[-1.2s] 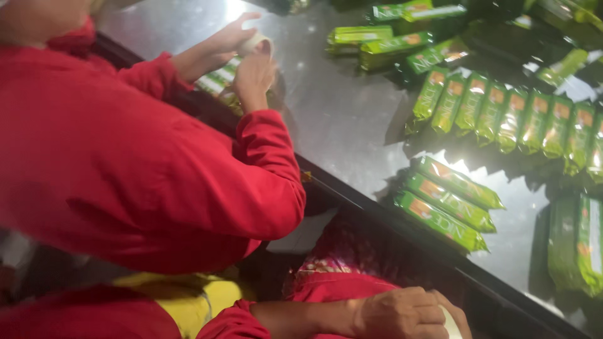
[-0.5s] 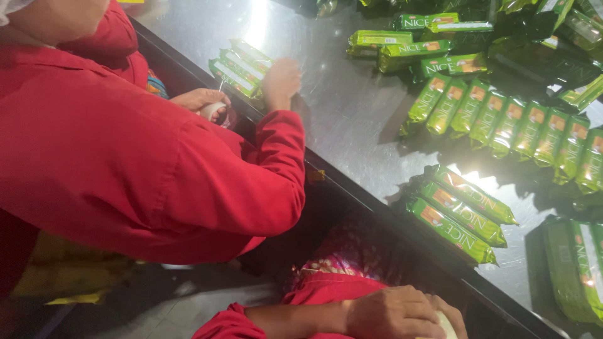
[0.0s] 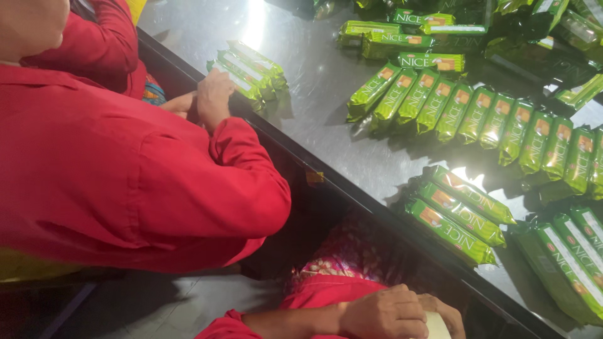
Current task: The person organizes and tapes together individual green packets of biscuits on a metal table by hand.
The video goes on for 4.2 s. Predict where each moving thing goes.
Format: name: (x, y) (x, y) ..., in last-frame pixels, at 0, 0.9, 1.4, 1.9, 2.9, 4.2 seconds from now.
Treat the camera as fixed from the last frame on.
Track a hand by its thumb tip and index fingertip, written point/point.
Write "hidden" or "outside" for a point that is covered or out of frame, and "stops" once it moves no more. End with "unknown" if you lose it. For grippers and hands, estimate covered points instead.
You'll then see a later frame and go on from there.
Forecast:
roll of clear yellowish tape: (435, 327) outside outside (412, 310) (431, 316) (425, 317)
left hand: (417, 338)/(416, 335) (420, 335)/(430, 333) (410, 319)/(394, 317) (403, 300)/(408, 305) (429, 336)/(434, 307) (422, 337)/(423, 301)
right hand: (428, 321)/(419, 316) (410, 332)/(417, 313) (419, 320)/(430, 305) (521, 317)/(523, 297) outside/(447, 322) outside/(437, 324)

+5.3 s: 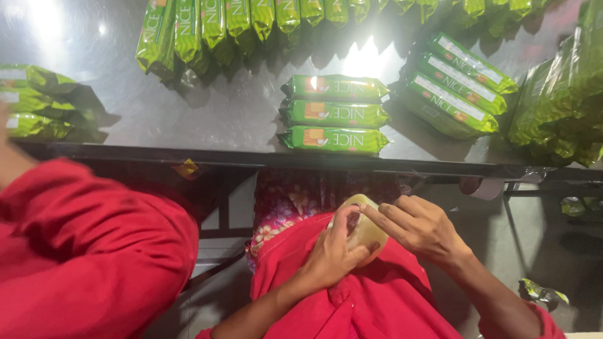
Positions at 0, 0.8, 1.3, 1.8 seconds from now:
roll of clear yellowish tape: (360, 229) (359, 224) (341, 204) (306, 205)
left hand: (371, 245)/(356, 203) (364, 239)/(366, 205) (358, 228)/(358, 194) (319, 249)/(315, 217)
right hand: (392, 227)/(368, 203) (436, 150)/(429, 135) (333, 207)/(330, 197) (330, 177)/(327, 172)

